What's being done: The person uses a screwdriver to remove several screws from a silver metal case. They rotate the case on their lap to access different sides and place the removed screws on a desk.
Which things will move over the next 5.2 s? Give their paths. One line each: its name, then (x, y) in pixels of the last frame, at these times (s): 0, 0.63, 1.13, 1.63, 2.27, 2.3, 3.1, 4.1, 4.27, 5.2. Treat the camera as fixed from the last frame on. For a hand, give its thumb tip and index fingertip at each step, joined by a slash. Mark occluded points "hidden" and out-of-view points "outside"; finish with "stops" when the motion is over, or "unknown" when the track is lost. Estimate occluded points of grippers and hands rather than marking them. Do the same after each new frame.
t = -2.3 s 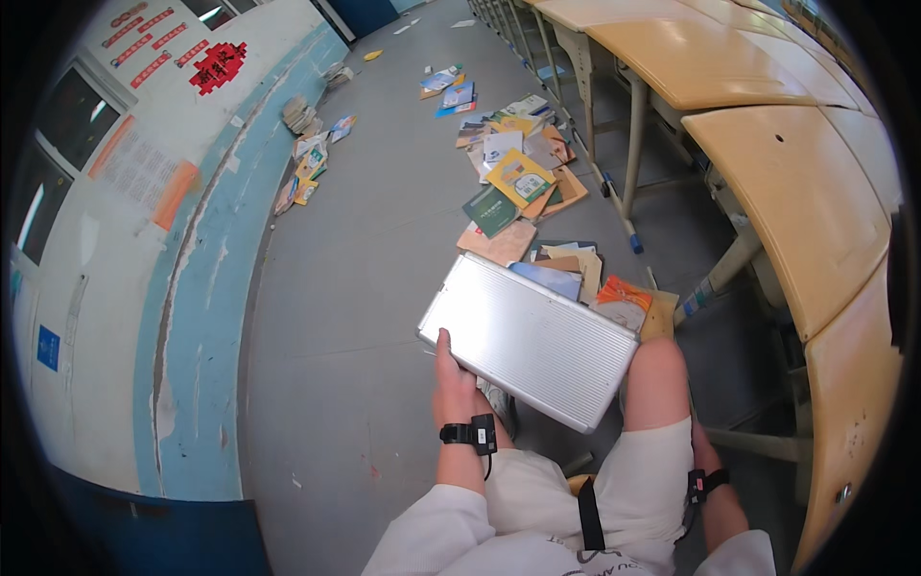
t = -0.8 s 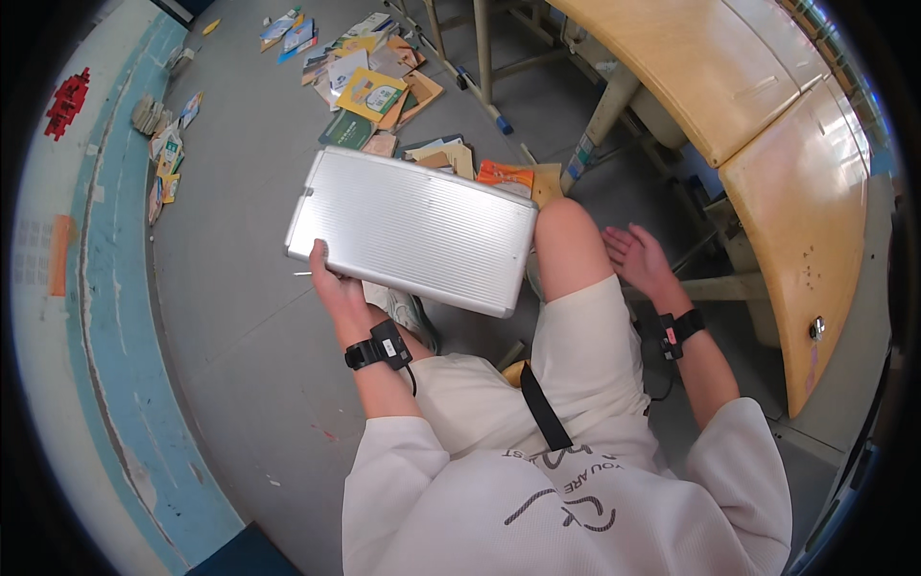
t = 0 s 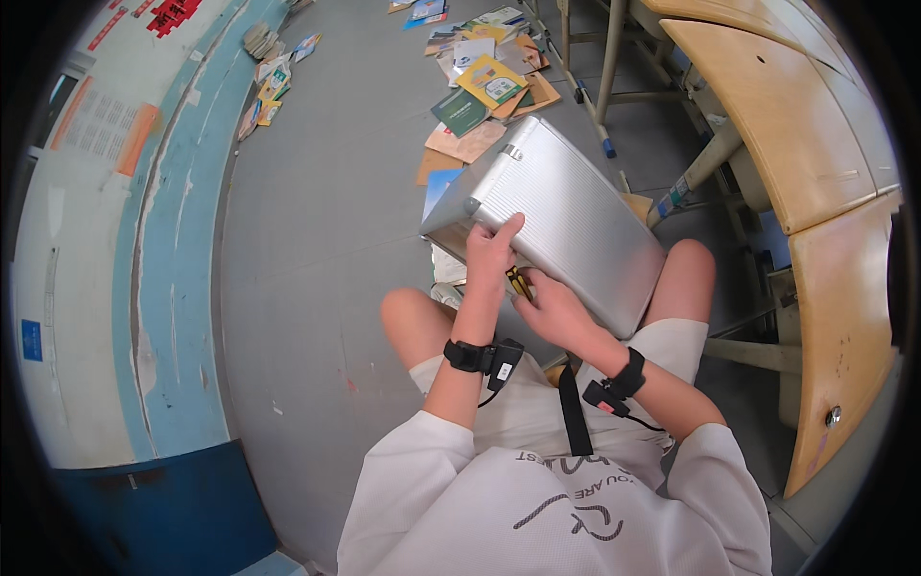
silver metal case: (554, 223) (531, 226) (546, 252) stops
yellow and black screwdriver: (520, 284) (631, 247) (617, 272) (643, 244) (646, 235) (647, 234) (651, 231) (636, 200) stops
left hand: (517, 216)/(511, 222) (469, 217)/(459, 193) (513, 232)/(512, 209) (530, 236)/(526, 210) (537, 235)/(537, 214) stops
right hand: (518, 302)/(524, 285) (625, 264)/(626, 250) (617, 282)/(620, 271) (651, 261)/(656, 250) (655, 249)/(658, 234) (656, 248)/(659, 235) (659, 246)/(664, 232) (647, 207)/(664, 201) stops

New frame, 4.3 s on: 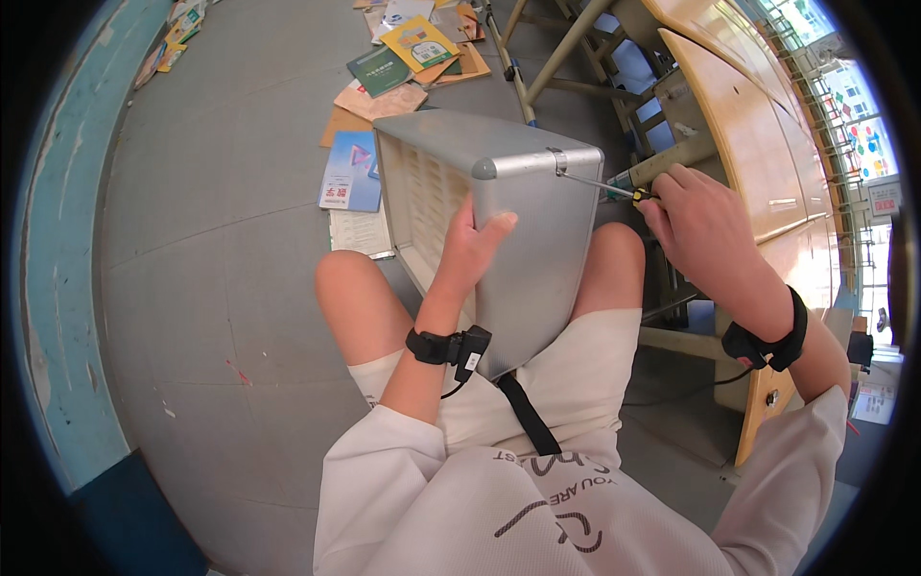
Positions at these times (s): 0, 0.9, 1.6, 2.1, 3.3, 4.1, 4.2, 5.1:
yellow and black screwdriver: (638, 196) (639, 198) (644, 197) (633, 223) (651, 198) (645, 194) (645, 194) (647, 201)
right hand: (649, 206)/(668, 203) (654, 207)/(666, 202) (664, 209)/(671, 201) (649, 235)/(656, 225) (674, 204)/(679, 199) (664, 203)/(667, 196) (662, 202)/(666, 193) (651, 209)/(668, 205)

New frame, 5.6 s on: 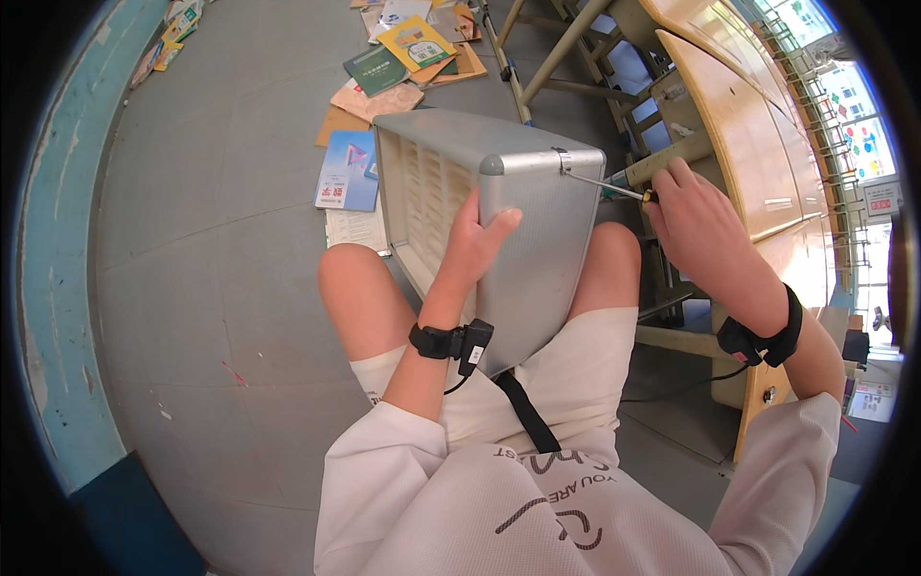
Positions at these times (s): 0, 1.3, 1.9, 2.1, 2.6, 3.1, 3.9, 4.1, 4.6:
silver metal case: (507, 230) (508, 232) (503, 230) (500, 231) (503, 231) (496, 230) (487, 214) stops
yellow and black screwdriver: (646, 197) (640, 205) (595, 175) (592, 177) (595, 174) (601, 173) (631, 200) (632, 196) (623, 197)
left hand: (517, 213)/(513, 180) (519, 213)/(511, 180) (520, 212)/(513, 181) (517, 214)/(511, 180) (527, 213)/(521, 177) (511, 216)/(502, 183) (529, 186)/(534, 152) (520, 184)/(523, 154) (513, 174)/(512, 158)
right hand: (653, 205)/(667, 195) (652, 219)/(661, 197) (576, 176)/(585, 178) (573, 176)/(581, 176) (578, 174)/(588, 177) (598, 184)/(604, 174) (643, 209)/(638, 188) (644, 207)/(639, 187) (637, 207)/(631, 187)

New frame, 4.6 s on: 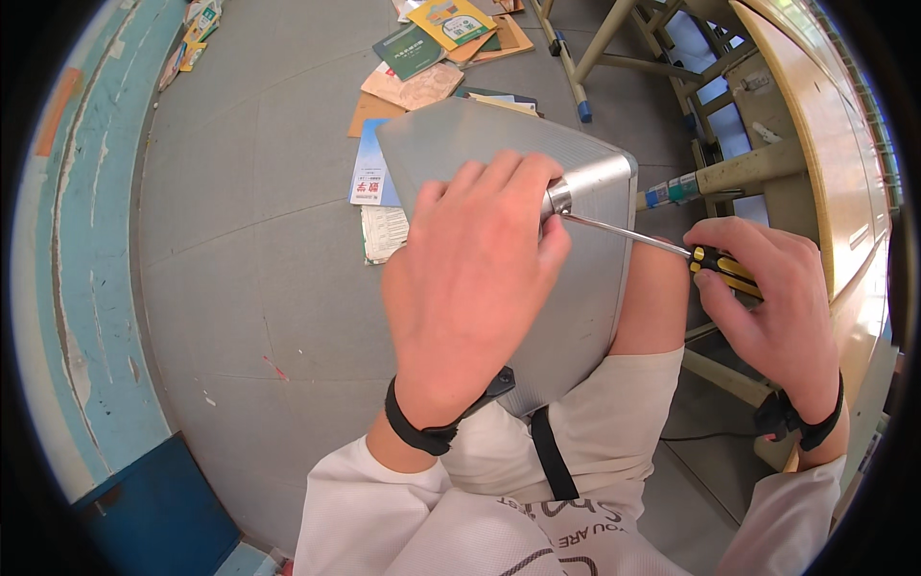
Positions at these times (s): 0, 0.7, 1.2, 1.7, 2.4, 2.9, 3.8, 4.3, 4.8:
yellow and black screwdriver: (695, 256) (700, 241) (703, 232) (712, 252) (724, 207) (739, 351) (540, 390) (542, 391) (547, 388)
small metal screw: hidden hidden (577, 213) (572, 212) (575, 209) (589, 210) (581, 208) (589, 210) (602, 197)
left hand: (542, 212)/(540, 190) (540, 217)/(545, 186) (613, 289)/(610, 253) (601, 202)/(650, 218) (603, 197)/(653, 200) (612, 271)/(671, 301) (461, 350)/(505, 367) (474, 347)/(514, 369) (492, 343)/(526, 367)
right hand: (712, 274)/(708, 244) (727, 264)/(721, 232) (742, 251)/(723, 207) (765, 280)/(770, 243) (795, 226)/(780, 199) (839, 211)/(824, 195) (603, 214)/(616, 221) (610, 214)/(619, 211) (619, 205)/(630, 211)

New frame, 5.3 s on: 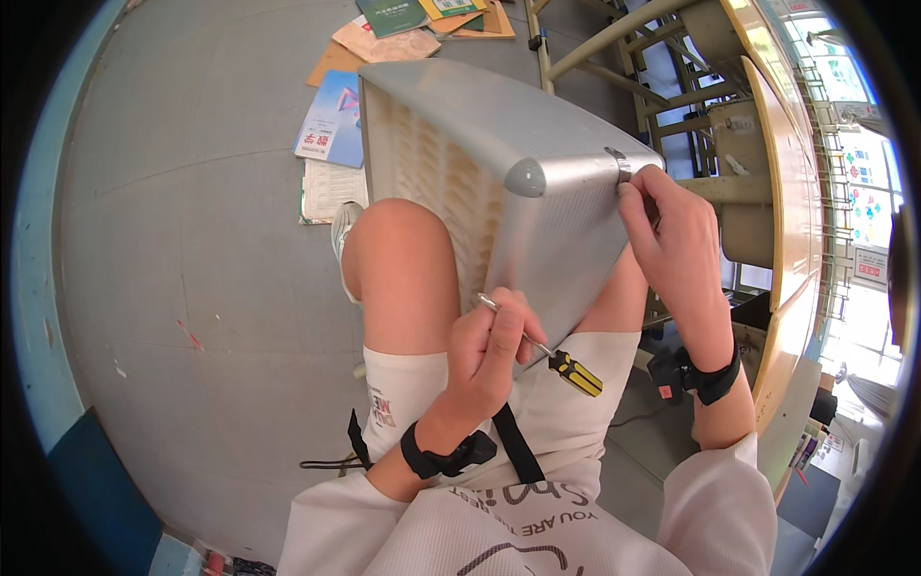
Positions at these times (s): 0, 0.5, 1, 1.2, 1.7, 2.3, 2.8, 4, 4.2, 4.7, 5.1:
silver metal case: (514, 202) (514, 202) (514, 202) (514, 202) (514, 202) (514, 202) (514, 202) (532, 215) (533, 212) (497, 203) (490, 201)
yellow and black screwdriver: (557, 359) (550, 355) (552, 355) (552, 356) (592, 362) (602, 361) (578, 384) (603, 349) (609, 341) (595, 345) (607, 339)
small metal screw: (626, 183) (616, 191) (624, 189) (647, 212) hidden hidden hidden hidden hidden hidden hidden
left hand: (507, 308)/(528, 338) (500, 308)/(523, 334) (504, 307)/(529, 336) (500, 306)/(522, 331) (550, 293)/(557, 327) (600, 291)/(596, 325) (576, 322)/(560, 317) (510, 134)/(498, 139) (502, 212)/(492, 197) (453, 270)/(448, 229) (448, 275)/(409, 215)
right hand: (628, 191)/(639, 202) (621, 196)/(636, 206) (626, 198)/(639, 208) (645, 220)/(652, 225) (766, 396)/(758, 403) (764, 414)/(755, 421) (575, 404)/(579, 382) (598, 360)/(596, 338) (600, 354)/(600, 326) (587, 356)/(594, 332) (599, 356)/(616, 338)

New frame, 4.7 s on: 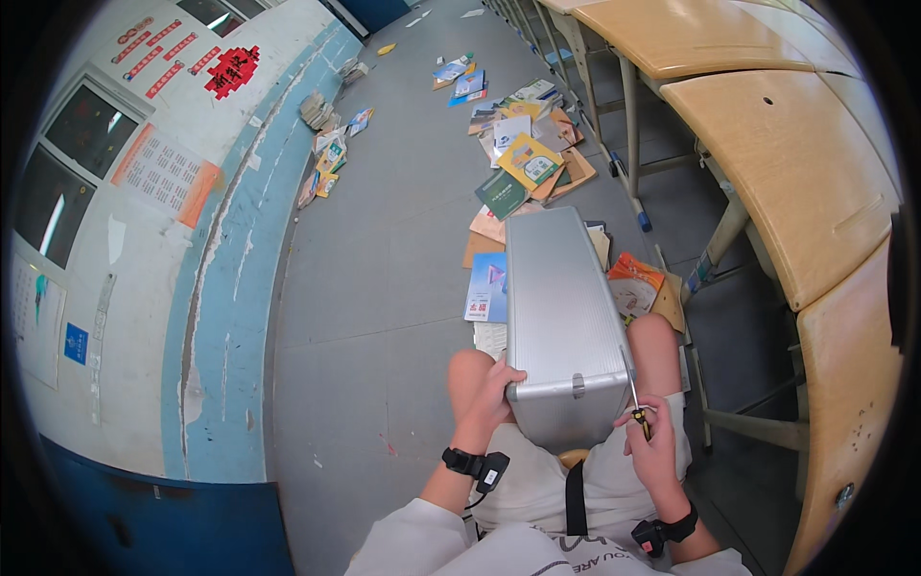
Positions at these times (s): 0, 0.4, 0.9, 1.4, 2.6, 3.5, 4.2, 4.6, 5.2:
silver metal case: (566, 325) (556, 326) (553, 323) (546, 328) (545, 321) (553, 334) (551, 331) (549, 329) (540, 327)
yellow and black screwdriver: (639, 413) (642, 405) (644, 372) (626, 375) (617, 380) (613, 371) (606, 359) (582, 362) (555, 349)
left hand: (519, 372)/(526, 349) (514, 375)/(494, 345) (570, 387)/(565, 364) (577, 408)/(571, 377) (560, 409)/(562, 389) (565, 410)/(561, 389) unknown
right hand: (630, 423)/(637, 402) (640, 421)/(649, 403) (632, 418)/(640, 375) (619, 412)/(625, 376) (614, 414)/(617, 382) (621, 374)/(614, 363) (610, 361)/(604, 355) (583, 367)/(585, 354) (551, 341)/(565, 330)

